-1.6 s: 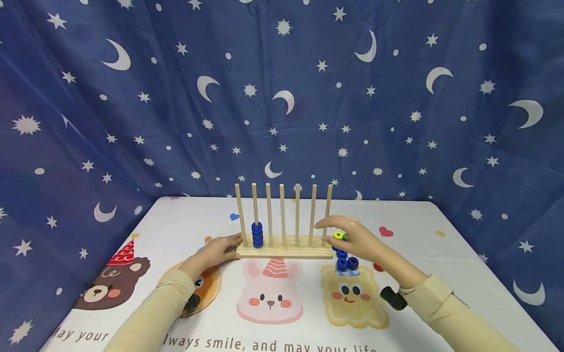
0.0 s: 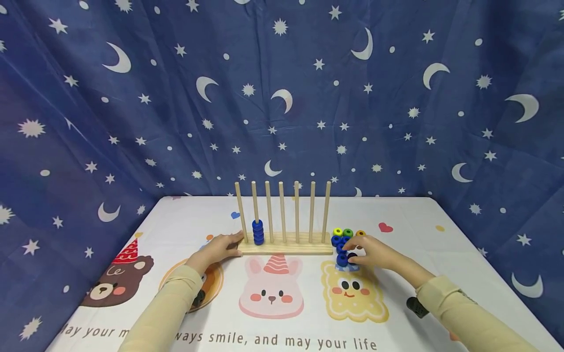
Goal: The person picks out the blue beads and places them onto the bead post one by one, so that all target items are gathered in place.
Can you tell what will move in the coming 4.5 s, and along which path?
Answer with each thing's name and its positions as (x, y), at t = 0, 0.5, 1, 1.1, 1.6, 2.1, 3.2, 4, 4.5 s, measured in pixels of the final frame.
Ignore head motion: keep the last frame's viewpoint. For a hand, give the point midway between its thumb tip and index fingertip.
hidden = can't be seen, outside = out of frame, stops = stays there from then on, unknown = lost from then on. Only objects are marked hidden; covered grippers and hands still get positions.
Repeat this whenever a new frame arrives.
blue wooden bead: (342, 261) (342, 261) (341, 261) (342, 259) (341, 258) (342, 252) (332, 252) (319, 250) (308, 246)
right hand: (345, 256) (341, 261) (340, 262) (340, 261) (340, 259) (340, 256) (330, 252) (317, 249) (307, 247)

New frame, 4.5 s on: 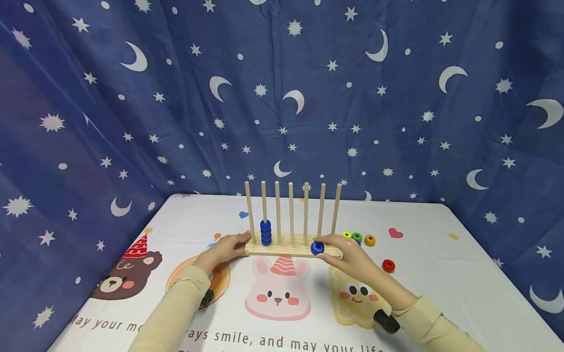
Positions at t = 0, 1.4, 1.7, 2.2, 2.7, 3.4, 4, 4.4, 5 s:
blue wooden bead: (317, 248) (284, 223) (277, 209) (274, 192) (265, 181) (262, 177) (263, 177) (264, 177) (268, 215)
right hand: (316, 249) (282, 223) (275, 211) (270, 193) (262, 183) stops

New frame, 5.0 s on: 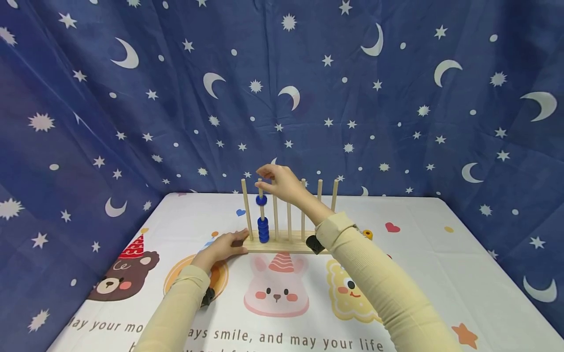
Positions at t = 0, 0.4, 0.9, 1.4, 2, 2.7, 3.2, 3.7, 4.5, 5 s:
right hand: (255, 179) (257, 177) (259, 175) (261, 172) (259, 170) (272, 174) (287, 178) (303, 188) (330, 207) (342, 220)

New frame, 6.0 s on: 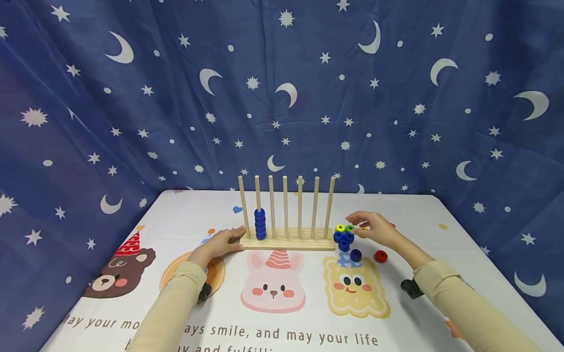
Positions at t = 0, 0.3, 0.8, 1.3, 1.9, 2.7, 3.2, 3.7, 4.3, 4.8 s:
blue wooden bead: (349, 238) (349, 238) (349, 238) (349, 238) (350, 238) (351, 238) (353, 239) (352, 236) (341, 236) (328, 244)
right hand: (348, 226) (350, 229) (350, 236) (348, 239) (348, 241) (349, 241) (351, 241) (350, 238) (338, 237) (324, 244)

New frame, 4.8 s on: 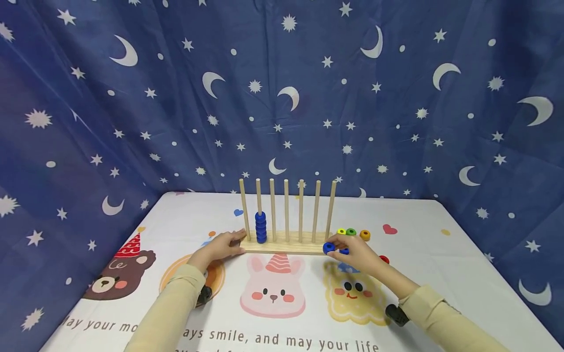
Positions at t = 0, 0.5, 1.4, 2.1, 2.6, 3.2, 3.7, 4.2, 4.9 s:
blue wooden bead: (329, 248) (319, 248) (302, 245) (284, 235) (277, 227) (268, 216) (257, 200) (255, 183) (258, 170)
right hand: (325, 248) (315, 250) (299, 246) (282, 235) (276, 226) (266, 217) (256, 201) (254, 185) (255, 172)

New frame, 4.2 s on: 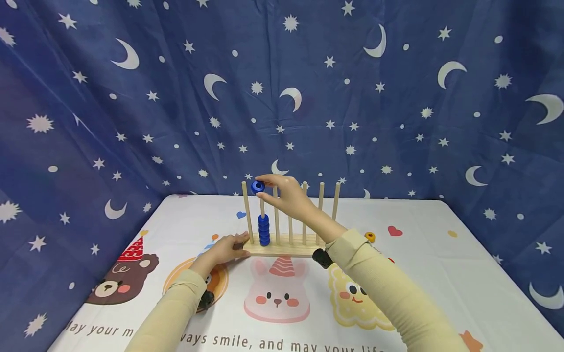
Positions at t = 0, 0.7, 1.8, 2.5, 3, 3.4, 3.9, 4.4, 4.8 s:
blue wooden bead: (257, 186) (260, 172) (261, 186) (263, 212) stops
right hand: (257, 187) (257, 174) (257, 180) (256, 183) (256, 184) (258, 186) (262, 185) (270, 196) (281, 211)

